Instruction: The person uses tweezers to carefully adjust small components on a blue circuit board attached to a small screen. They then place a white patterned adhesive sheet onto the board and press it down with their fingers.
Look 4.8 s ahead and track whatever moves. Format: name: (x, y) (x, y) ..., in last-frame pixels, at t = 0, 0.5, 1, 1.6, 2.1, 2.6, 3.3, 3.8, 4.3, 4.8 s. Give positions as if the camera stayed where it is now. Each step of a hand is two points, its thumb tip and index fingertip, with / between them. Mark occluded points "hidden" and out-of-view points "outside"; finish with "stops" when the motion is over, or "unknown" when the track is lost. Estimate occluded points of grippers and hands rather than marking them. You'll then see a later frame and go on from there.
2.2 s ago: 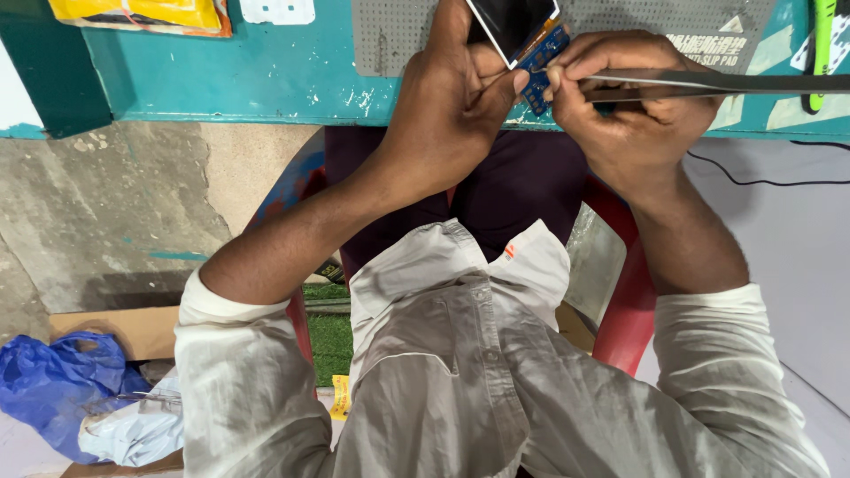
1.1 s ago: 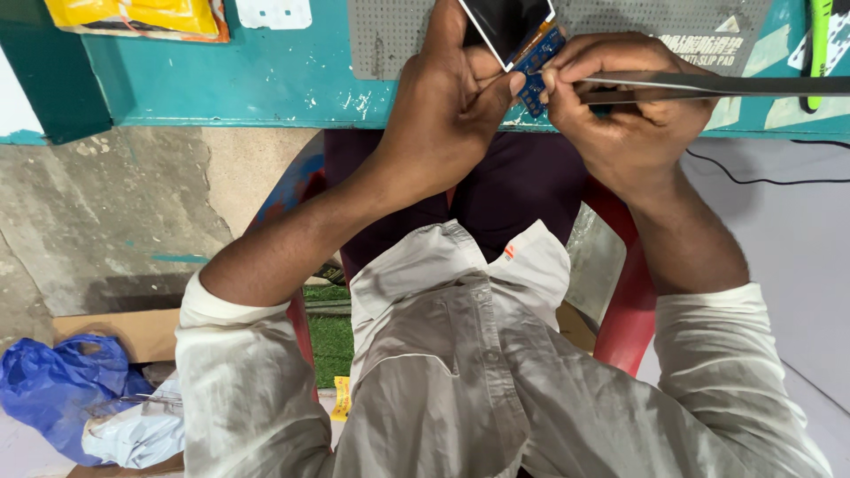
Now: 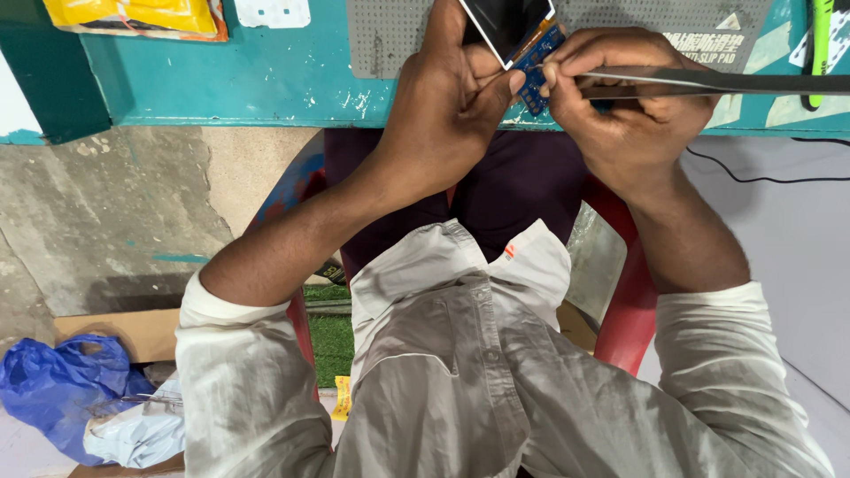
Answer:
right hand: (548, 66)/(574, 60) (558, 64)/(584, 58) (551, 65)/(579, 60) (552, 64)/(578, 58) (553, 64)/(579, 58) (554, 64)/(579, 58) (563, 51)/(593, 41) stops

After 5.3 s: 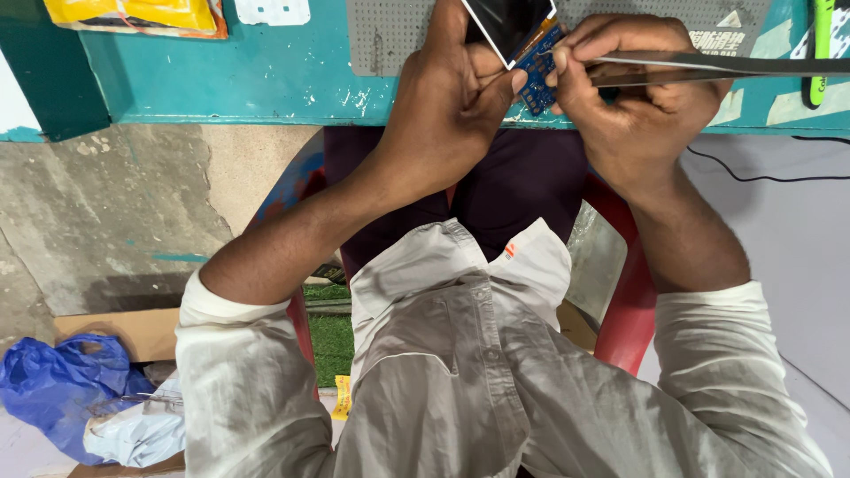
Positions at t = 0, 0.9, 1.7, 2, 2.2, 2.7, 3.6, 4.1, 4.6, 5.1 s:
long metal tweezers: (691, 66) (689, 67) (691, 63) (690, 64) (690, 62) (697, 61) (703, 44) (705, 49) (706, 40) (706, 40)

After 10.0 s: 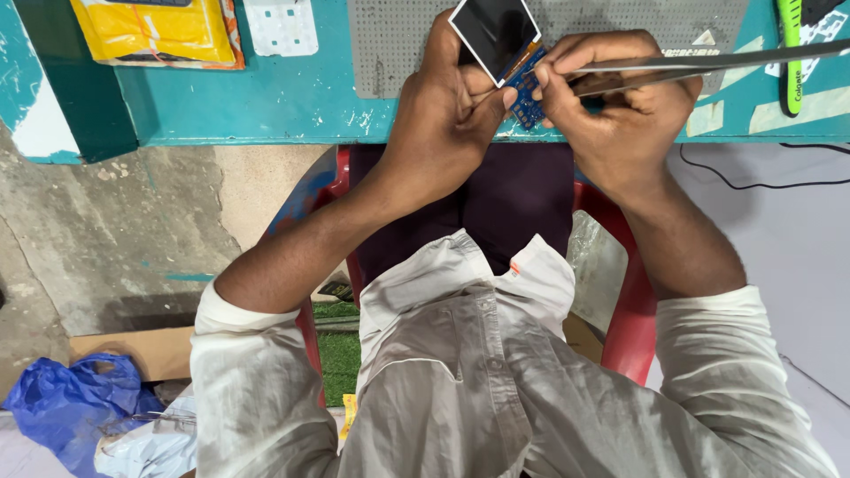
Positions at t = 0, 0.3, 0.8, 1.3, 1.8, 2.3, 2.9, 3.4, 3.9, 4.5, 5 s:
left hand: (510, 91)/(485, 18) (508, 91)/(484, 17) (505, 93)/(480, 12) (510, 90)/(481, 2) (510, 90)/(479, 12) (509, 88)/(481, 5) (509, 91)/(480, 5) (510, 90)/(481, 6) (511, 88)/(477, 13) (514, 89)/(472, 3) (508, 92)/(472, 7)

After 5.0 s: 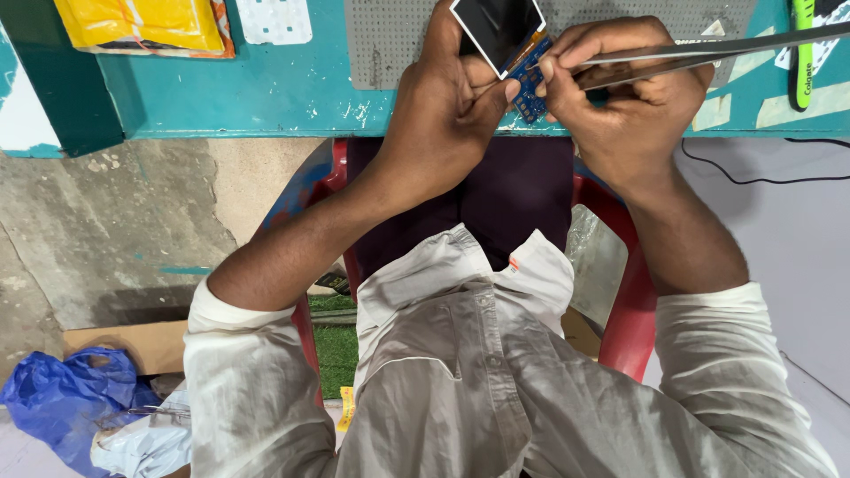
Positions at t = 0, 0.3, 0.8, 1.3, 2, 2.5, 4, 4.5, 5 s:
blue circuit board with small screen: (511, 46) (511, 46) (513, 46) (512, 45) (512, 61) (489, 112) (482, 43) (493, 4) outside
long metal tweezers: (683, 56) (682, 55) (684, 56) (686, 54) (679, 84) (635, 122) (647, 79) (661, 54) (659, 48)
left hand: (510, 83)/outside (509, 83)/outside (510, 84)/outside (515, 80)/outside (512, 105)/(495, 41) (496, 146)/(477, 101) (495, 84)/(481, 8) (508, 46)/outside (497, 42)/outside
right hand: (544, 55)/(575, 49) (542, 56)/(573, 50) (545, 56)/(576, 49) (545, 55)/(573, 48) (552, 89)/(573, 77) (532, 137)/(546, 123) (533, 92)/(547, 72) (540, 62)/(558, 46) (538, 56)/(556, 40)

